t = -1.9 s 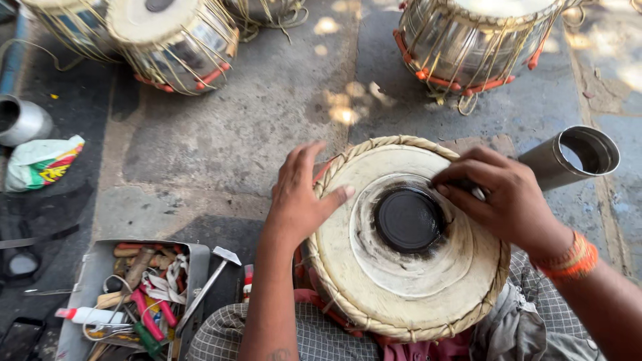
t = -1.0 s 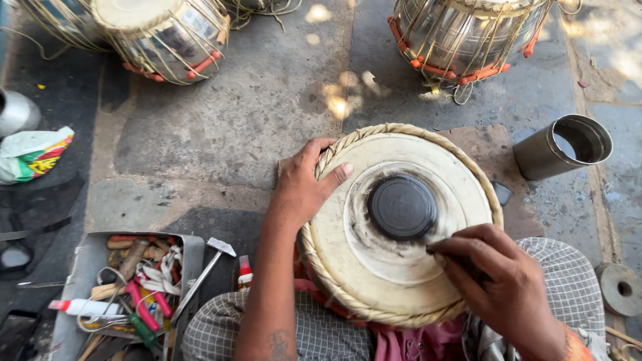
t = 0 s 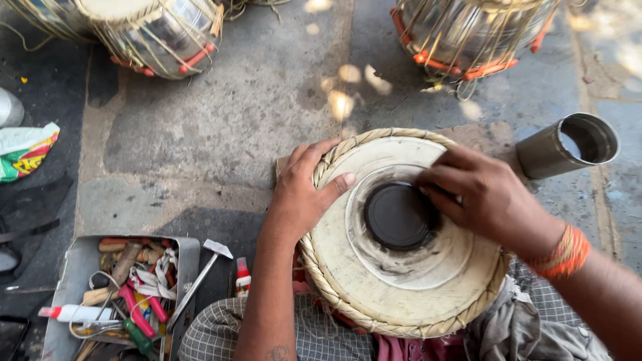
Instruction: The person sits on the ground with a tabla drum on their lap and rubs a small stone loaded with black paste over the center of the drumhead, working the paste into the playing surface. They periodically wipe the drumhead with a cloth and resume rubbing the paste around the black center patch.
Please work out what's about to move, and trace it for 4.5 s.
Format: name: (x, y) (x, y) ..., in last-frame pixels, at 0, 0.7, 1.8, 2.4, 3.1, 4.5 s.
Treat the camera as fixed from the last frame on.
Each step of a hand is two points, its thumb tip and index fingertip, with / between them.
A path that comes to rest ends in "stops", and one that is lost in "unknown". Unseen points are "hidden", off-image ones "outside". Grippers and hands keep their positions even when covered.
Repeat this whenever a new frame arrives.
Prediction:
tabla drum with braided rim and smudged head: (400, 215) (402, 206) (396, 210) (403, 224) (397, 214) (408, 226)
small flat dark scraping tool: (441, 191) (458, 175) (473, 192) (419, 191) (474, 193) (428, 186)
left hand: (356, 178)/(336, 139) (354, 175)/(325, 124) (348, 176)/(309, 146) (357, 172)/(337, 141) (343, 181)/(304, 156) (354, 173)/(333, 140)
right hand: (429, 196)/(421, 181) (441, 180)/(437, 168) (455, 194)/(453, 181) (419, 196)/(407, 181) (454, 193)/(452, 181) (416, 191)/(406, 179)

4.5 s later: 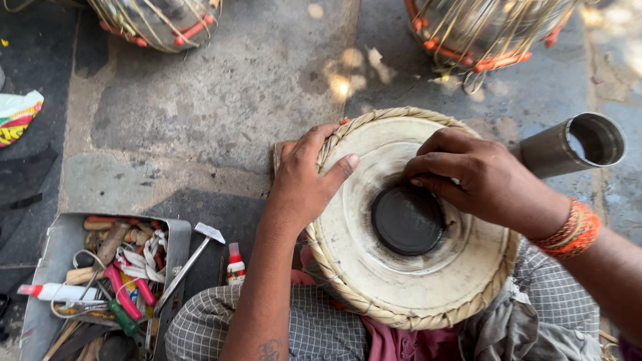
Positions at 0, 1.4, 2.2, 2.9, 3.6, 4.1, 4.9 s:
tabla drum with braided rim and smudged head: (408, 219) (415, 225) (413, 214) (411, 218) (415, 211) (413, 210) (415, 204)
small flat dark scraping tool: (433, 178) (437, 190) (474, 181) (462, 228) (452, 174) (462, 195) (450, 169)
right hand: (420, 184)/(410, 170) (430, 197)/(416, 179) (454, 188)/(450, 174) (452, 231)/(451, 218) (438, 179)/(431, 164) (453, 205)/(448, 190) (435, 172)/(430, 159)

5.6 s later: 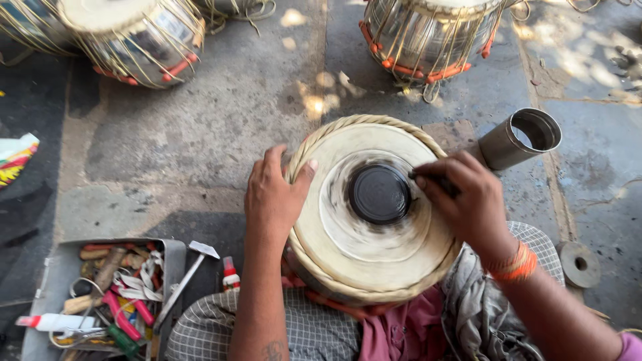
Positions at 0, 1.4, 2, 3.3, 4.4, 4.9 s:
tabla drum with braided rim and smudged head: (380, 194) (374, 192) (375, 196) (370, 199) (369, 213) (374, 220)
small flat dark scraping tool: (436, 180) (425, 166) (422, 211) (429, 175) (424, 181) (401, 195)
left hand: (315, 163)/(282, 142) (326, 160)/(299, 120) (309, 153)/(306, 139) (318, 163)/(291, 140) (322, 165)/(296, 131) (328, 171)/(313, 138)
right hand: (420, 186)/(419, 173) (407, 169)/(403, 157) (413, 211)/(410, 198) (417, 180)/(414, 169) (410, 186)/(406, 173) (397, 198)/(387, 185)

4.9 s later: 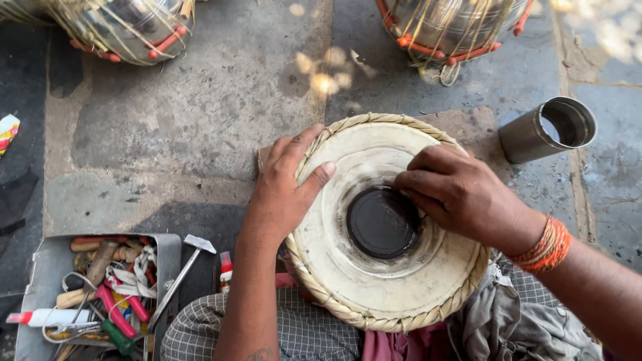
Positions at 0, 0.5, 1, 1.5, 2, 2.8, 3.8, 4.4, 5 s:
tabla drum with braided rim and smudged head: (383, 222) (365, 207) (347, 195) (374, 196) (374, 196) (374, 196) (374, 196) (389, 211) (388, 212)
small flat dark scraping tool: (413, 193) (472, 209) (464, 193) (471, 195) stops
stained grey cloth: (522, 326) (522, 326) (522, 326) (457, 286) outside outside outside (484, 312) (484, 311)
left hand: (334, 166)/(317, 126) (310, 164)/(291, 130) (289, 168)/(264, 145) (417, 310)/(417, 296) outside/(423, 330) (402, 313)/(405, 334) (20, 142)/(35, 122) (311, 145)/(313, 121) (308, 153)/(308, 131)
right hand: (410, 199)/(400, 184) (466, 210)/(463, 197) (457, 183)/(464, 169) (455, 282)/(456, 257) (541, 315)/(533, 298) outside/(493, 308) (537, 236)/(529, 203) (409, 186)/(375, 171) (450, 215)/(419, 194)

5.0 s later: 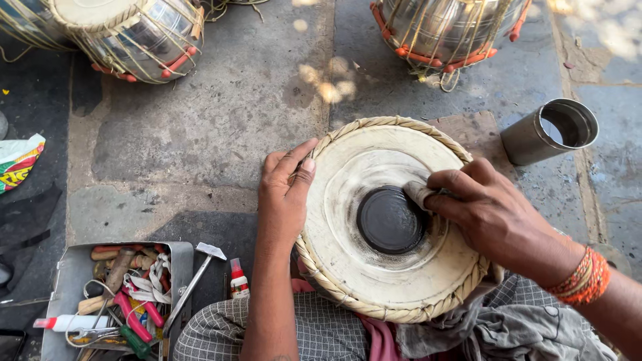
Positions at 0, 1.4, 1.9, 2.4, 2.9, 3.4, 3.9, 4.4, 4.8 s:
tabla drum with braided rim and smudged head: (391, 220) (396, 202) (396, 202) (396, 202) (396, 202) (396, 202) (399, 209) (396, 210) (376, 196)
stained grey cloth: (487, 316) outside outside outside (562, 350) (513, 326) (497, 315) (490, 322) outside
thin white thread: hidden hidden (421, 240) (385, 204) (178, 184) hidden hidden hidden hidden
left hand: (313, 163)/(313, 142) (459, 344)/(449, 329) (401, 311)/(399, 294) (410, 290)/(407, 264) (32, 247)/(18, 252) (192, 176)/(180, 136) (324, 148)/(325, 136) (315, 152)/(315, 140) (282, 178)/(276, 164)
right hand: (454, 221)/(422, 201) outside outside/(488, 333) outside (602, 277)/(579, 241) (454, 194)/(435, 170) (456, 208)/(419, 187) (464, 247)/(434, 213) (437, 277)/(413, 259)

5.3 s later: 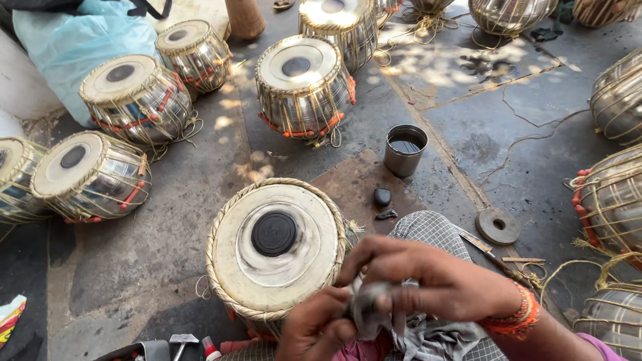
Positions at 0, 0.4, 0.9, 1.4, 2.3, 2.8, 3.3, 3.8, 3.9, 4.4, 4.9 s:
tabla drum with braided rim and smudged head: (274, 234) (274, 234) (274, 234) (278, 238) (278, 246) (277, 250) (269, 241) (255, 244) stops
stained grey cloth: (401, 319) (359, 325) (386, 312) (334, 256) (368, 271) (381, 300) (387, 284) (362, 306) (347, 322) (330, 316) (403, 296)
left hand: (344, 326)/(348, 311) (286, 300)/(280, 294) (343, 301)/(340, 283) (226, 251)/(210, 237) (237, 232)/(240, 215) (234, 234)/(237, 220) (222, 256)/(211, 235) (321, 297)/(321, 300) (319, 298)/(321, 298) (308, 298)/(296, 275) (360, 326)/(352, 305)
right hand: (382, 305)/(364, 301) (379, 298)/(359, 284) (399, 261)/(348, 257) (319, 254)/(311, 239) (311, 223)/(284, 217) (344, 249)/(320, 240) (387, 261)/(372, 257) (391, 232)/(380, 207) (382, 262)/(366, 232) (382, 284)/(367, 274) (428, 252)/(412, 261)

